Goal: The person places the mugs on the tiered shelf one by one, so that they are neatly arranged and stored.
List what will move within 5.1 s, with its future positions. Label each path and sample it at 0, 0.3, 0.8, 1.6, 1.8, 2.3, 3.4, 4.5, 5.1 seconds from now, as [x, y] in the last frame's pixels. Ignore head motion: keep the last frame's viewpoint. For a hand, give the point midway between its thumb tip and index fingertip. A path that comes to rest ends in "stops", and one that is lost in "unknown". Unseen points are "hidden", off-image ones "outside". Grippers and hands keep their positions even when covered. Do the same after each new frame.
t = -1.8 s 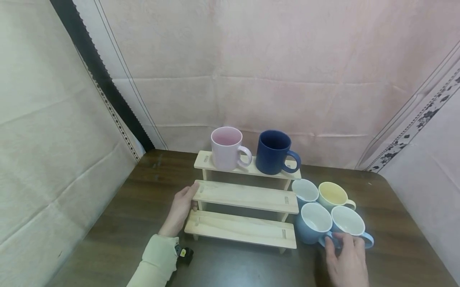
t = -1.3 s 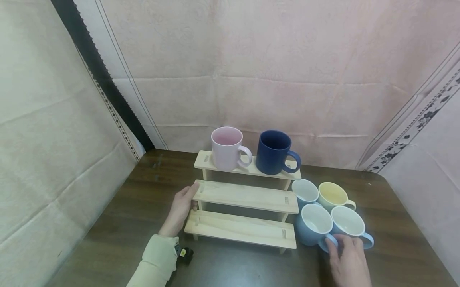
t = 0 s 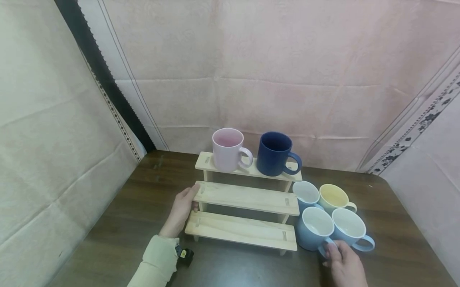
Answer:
light blue mug with white interior: [315, 228] [315, 230] [315, 232] [316, 237] [315, 238] [318, 236] [297, 210] [249, 191] [238, 188]
right hand: [327, 246] [330, 247] [334, 248] [336, 252] [336, 253] [342, 252] [321, 227] [268, 202] [255, 197]

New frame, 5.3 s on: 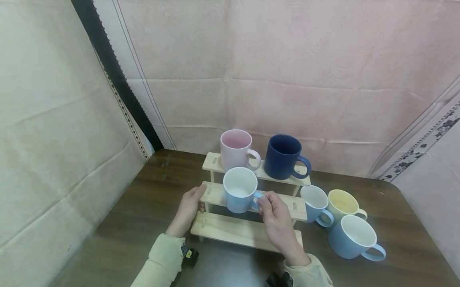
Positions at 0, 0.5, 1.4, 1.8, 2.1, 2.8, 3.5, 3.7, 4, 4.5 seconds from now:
right hand: [257, 200] [252, 198] [250, 197] [249, 197] [250, 195] [259, 201] [289, 205] [303, 209] [321, 215] [349, 223]

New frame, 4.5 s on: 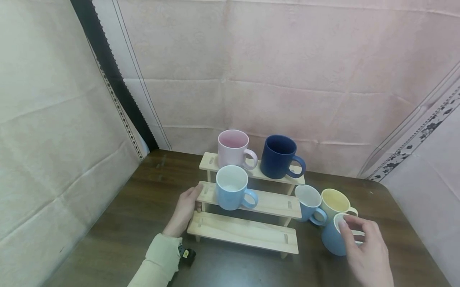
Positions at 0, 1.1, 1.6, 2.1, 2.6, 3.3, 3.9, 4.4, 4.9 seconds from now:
right hand: [341, 220] [359, 233] [362, 233] [364, 233] [369, 240] [364, 248] [357, 254] unknown

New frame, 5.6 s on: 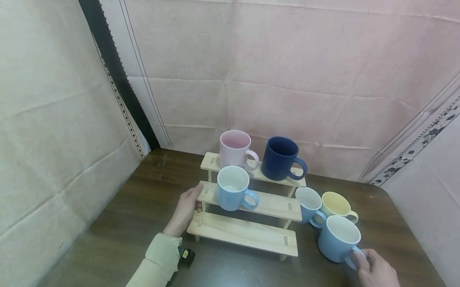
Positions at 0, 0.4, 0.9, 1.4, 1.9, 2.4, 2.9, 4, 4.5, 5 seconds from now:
light blue mug with white interior: [339, 238] [339, 239] [338, 239] [339, 241] [343, 231] [341, 227] [335, 223] [324, 218] stops
right hand: [354, 252] [356, 250] [355, 248] [360, 248] [368, 247] [365, 241] [360, 237] [348, 231] [348, 230] [347, 227]

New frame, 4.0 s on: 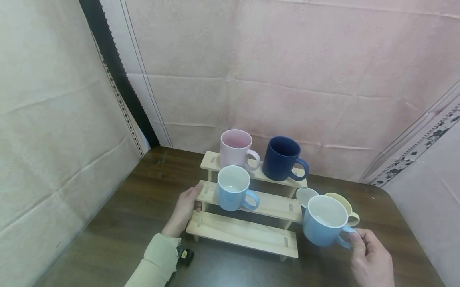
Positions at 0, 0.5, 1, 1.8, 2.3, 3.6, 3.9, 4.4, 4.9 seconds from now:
light blue mug with white interior: [325, 220] [325, 220] [322, 218] [304, 205] [292, 202] [284, 198] [283, 197] stops
right hand: [350, 234] [350, 233] [349, 230] [326, 216] [313, 212] [305, 207] [304, 206] [302, 206] [300, 204]

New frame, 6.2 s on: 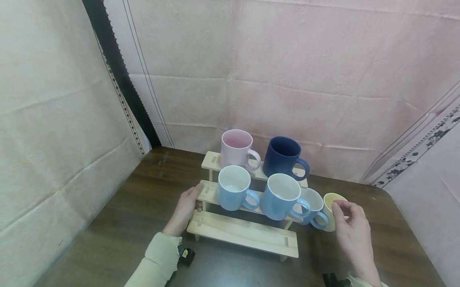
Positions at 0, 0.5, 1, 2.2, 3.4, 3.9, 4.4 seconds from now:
right hand: [334, 203] [336, 204] [332, 203] [351, 212] [350, 223] [342, 230] [344, 231]

